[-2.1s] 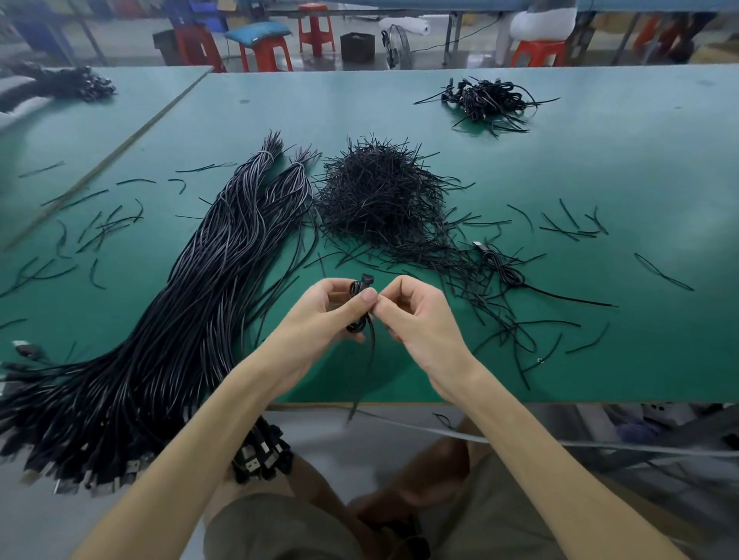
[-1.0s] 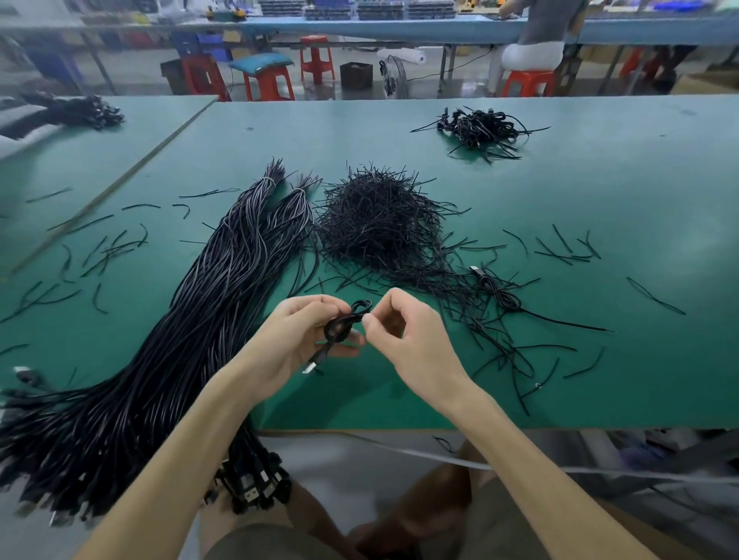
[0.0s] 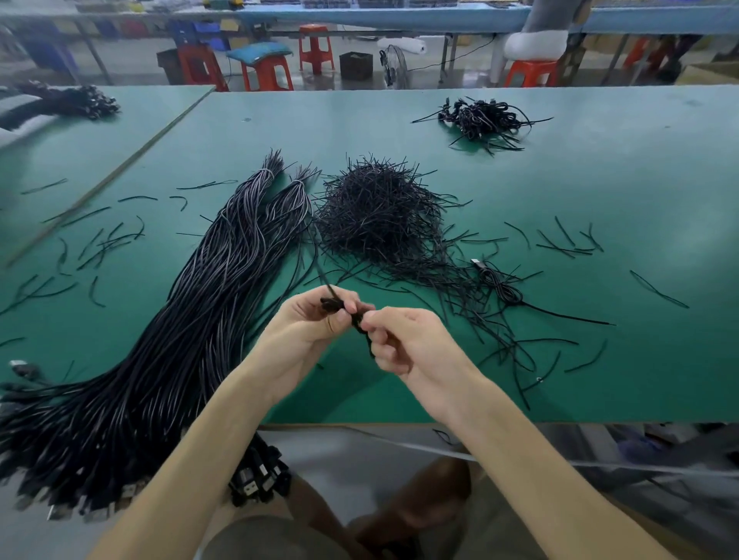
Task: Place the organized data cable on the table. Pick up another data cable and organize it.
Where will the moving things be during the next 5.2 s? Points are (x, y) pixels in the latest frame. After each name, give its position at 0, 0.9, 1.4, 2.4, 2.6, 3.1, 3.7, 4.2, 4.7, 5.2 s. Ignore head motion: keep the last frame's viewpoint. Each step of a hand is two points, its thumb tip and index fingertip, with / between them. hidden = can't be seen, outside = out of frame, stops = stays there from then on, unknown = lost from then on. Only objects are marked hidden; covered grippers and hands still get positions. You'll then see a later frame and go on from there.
black USB data cable: (350, 314) (348, 330) (341, 298) (481, 255) (484, 262) (487, 265) (492, 270) stops
black USB data cable: hidden hidden hidden hidden hidden hidden (349, 323) (377, 297) (384, 284) (346, 322)
left hand: (355, 317)/(355, 312) (359, 316)/(364, 347) (349, 318)/(353, 307) (287, 272)/(283, 269) (259, 287)/(239, 279) (263, 271)/(262, 270) (344, 326)/(342, 358) (373, 295)/(374, 322) (316, 267)/(336, 254) (293, 228)/(316, 246)
right hand: (364, 321)/(369, 329) (361, 321)/(376, 332) (362, 314)/(361, 330) (466, 266)/(472, 252) (485, 271)/(486, 252) (452, 281)/(455, 245) (431, 301)/(386, 286) (386, 295)/(401, 238) (424, 306)/(411, 322) (371, 342)/(386, 357)

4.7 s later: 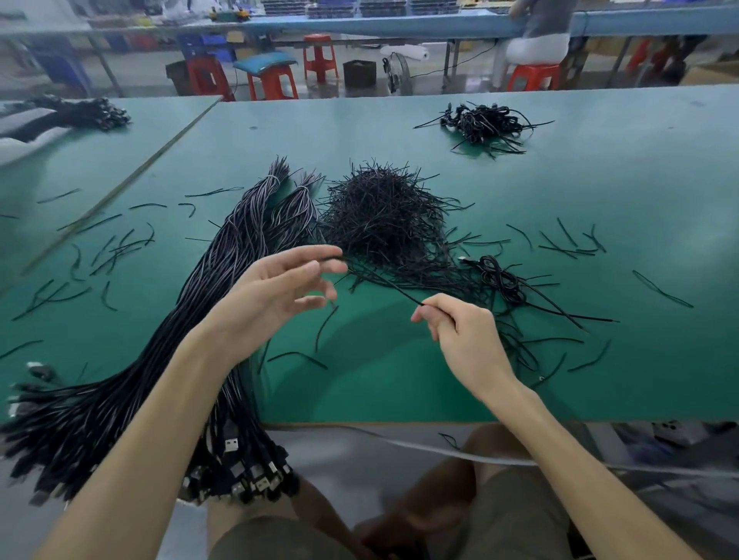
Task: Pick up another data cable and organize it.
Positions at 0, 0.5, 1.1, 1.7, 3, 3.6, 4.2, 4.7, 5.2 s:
black USB data cable: (387, 285) (349, 322) (378, 332) (341, 337) (304, 292) (338, 309) (345, 307) (372, 300) (372, 333)
left hand: (320, 269)/(339, 257) (298, 232)/(320, 248) (381, 337)/(365, 379) (357, 300)/(348, 344) (269, 252)/(273, 285) (344, 291)/(372, 297) (338, 283)/(355, 296) (365, 300)/(376, 311) (367, 325)/(364, 337)
right hand: (426, 307)/(413, 323) (374, 343)/(389, 357) (382, 305)/(437, 337) (369, 331)/(403, 344) (391, 324)/(394, 346) (362, 307)/(357, 333) (350, 328)/(352, 288) (365, 324)/(363, 287) (397, 338)/(370, 332)

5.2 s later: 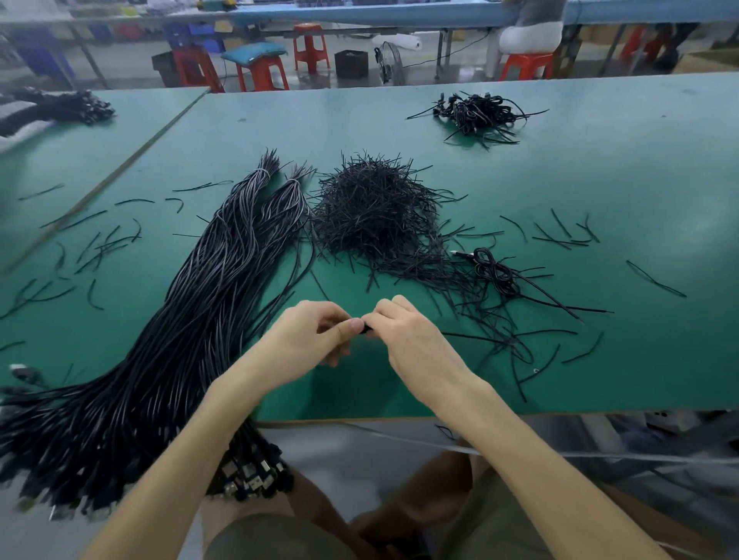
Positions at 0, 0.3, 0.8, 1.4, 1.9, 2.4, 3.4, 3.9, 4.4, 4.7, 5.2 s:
black USB data cable: (365, 328) (359, 326) (312, 268) (331, 286) (360, 290) (364, 301) (367, 312) (357, 318) (338, 350) (354, 326) (339, 333)
black twist tie: hidden hidden hidden hidden (377, 306) (370, 320) (370, 324) (375, 322) (356, 336) (359, 330) (351, 333)
left hand: (360, 320)/(357, 332) (367, 315)/(366, 347) (305, 267)/(315, 292) (326, 285)/(336, 311) (352, 286)/(359, 318) (357, 292)/(359, 326) (360, 293)/(354, 340) (377, 315)/(375, 330) (362, 313)/(359, 345) (354, 339)/(364, 324) (342, 301)/(340, 341)
right hand: (390, 332)/(363, 327) (383, 324)/(359, 300) (407, 278)/(408, 259) (425, 258)/(424, 252) (375, 306)/(379, 305) (369, 322)/(378, 308) (374, 322)/(380, 332) (370, 326)/(388, 341) (360, 340)/(374, 351) (362, 331)/(376, 346) (355, 335)/(369, 350)

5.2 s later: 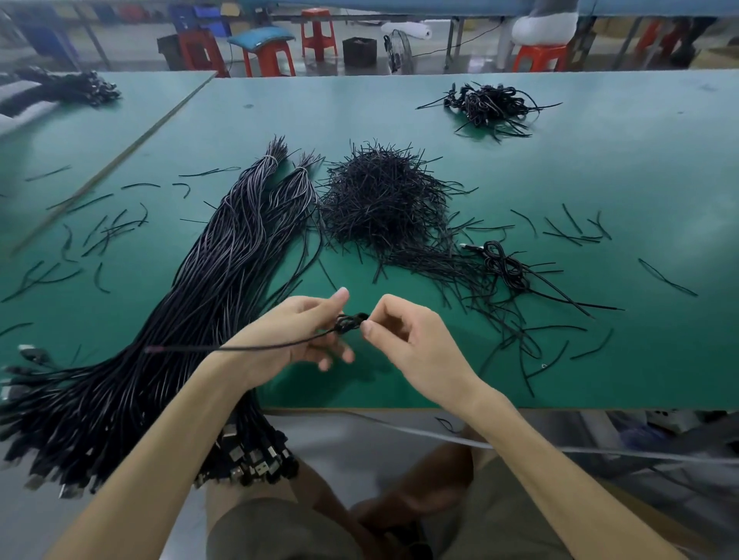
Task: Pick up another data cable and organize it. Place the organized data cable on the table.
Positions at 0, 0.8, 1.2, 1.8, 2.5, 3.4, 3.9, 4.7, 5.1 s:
black USB data cable: (349, 323) (364, 313) (370, 323) (372, 329) (378, 318) (445, 254) (491, 252) stops
black USB data cable: hidden hidden hidden hidden hidden hidden hidden (337, 318) (353, 307)
black twist tie: (360, 323) (378, 315) (379, 322) (377, 333) (385, 323) hidden hidden hidden hidden
left hand: (352, 291)/(349, 331) (366, 320)/(375, 303) (359, 324)/(365, 328) (380, 335)/(362, 327) (368, 318)/(382, 312) (363, 291)/(379, 282) (282, 265)/(267, 261) (352, 301)/(345, 320) (330, 319)/(310, 347)
right hand: (364, 325)/(379, 341) (379, 321)/(381, 335) (381, 325)/(386, 339) (379, 337)/(389, 348) (385, 326)/(391, 344) (442, 261)/(450, 272) (489, 260)/(506, 258) (397, 301)/(385, 266) (411, 293)/(387, 286)

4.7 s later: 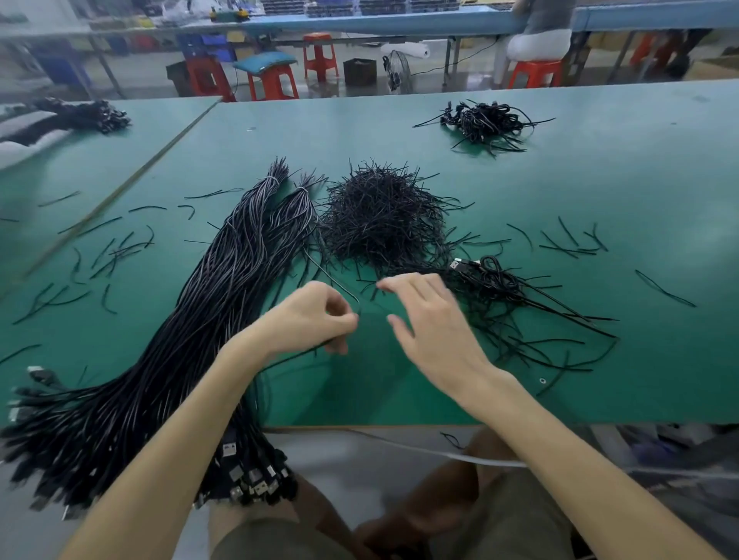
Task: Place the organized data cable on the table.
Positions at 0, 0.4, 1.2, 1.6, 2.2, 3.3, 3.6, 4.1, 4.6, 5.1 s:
black USB data cable: (335, 335) (350, 325) (373, 311) (365, 300) (347, 314) (376, 336) (364, 315) (353, 333) (334, 312) (349, 321)
left hand: (350, 318)/(343, 337) (327, 337)/(308, 365) (344, 327)/(327, 355) (365, 291)/(363, 322) (302, 264)/(319, 261) (387, 340)/(373, 379) (370, 314)/(383, 331) (354, 313)/(346, 356) (320, 283)/(359, 278) (365, 316)/(376, 346)
right hand: (393, 318)/(381, 284) (407, 310)/(383, 302) (429, 277)/(418, 289) (375, 314)/(374, 282) (384, 347)/(378, 353) (388, 322)/(418, 364) (384, 302)/(387, 350) (366, 320)/(412, 347) (351, 319)/(365, 366) (368, 274)/(402, 318)

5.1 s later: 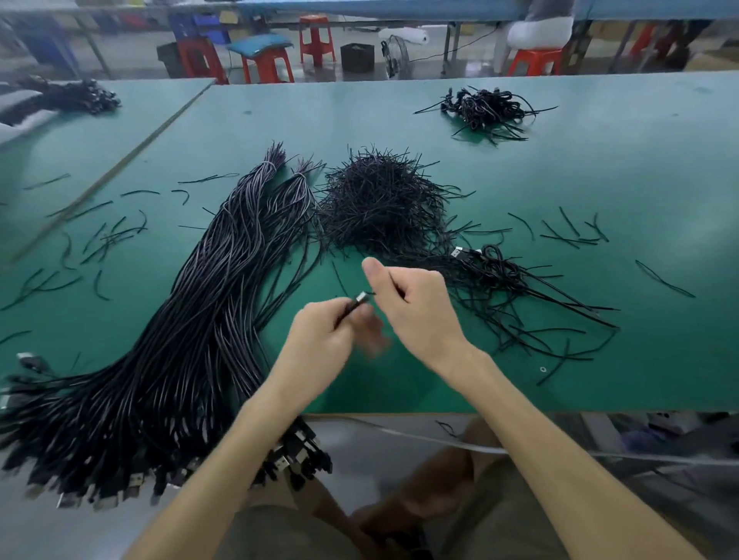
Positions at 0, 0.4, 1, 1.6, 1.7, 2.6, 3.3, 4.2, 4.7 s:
black USB data cable: (351, 308) (340, 303) (358, 300) (353, 286) (357, 289) (374, 332) (347, 287) (351, 287) (356, 288)
left hand: (366, 304)/(378, 333) (327, 269)/(357, 272) (325, 259)/(346, 284) (358, 284)/(383, 272) (364, 288)/(383, 278) (375, 327)/(354, 330) (340, 282)/(331, 320) (343, 283)/(347, 314) (352, 283)/(357, 314)
right hand: (370, 260)/(405, 305) (356, 299)/(363, 338) (335, 329)/(349, 267) (354, 315)/(359, 304) (360, 319)/(357, 304) (385, 335)/(379, 334) (386, 311)/(401, 259) (442, 281)/(452, 285) (448, 281)/(453, 288)

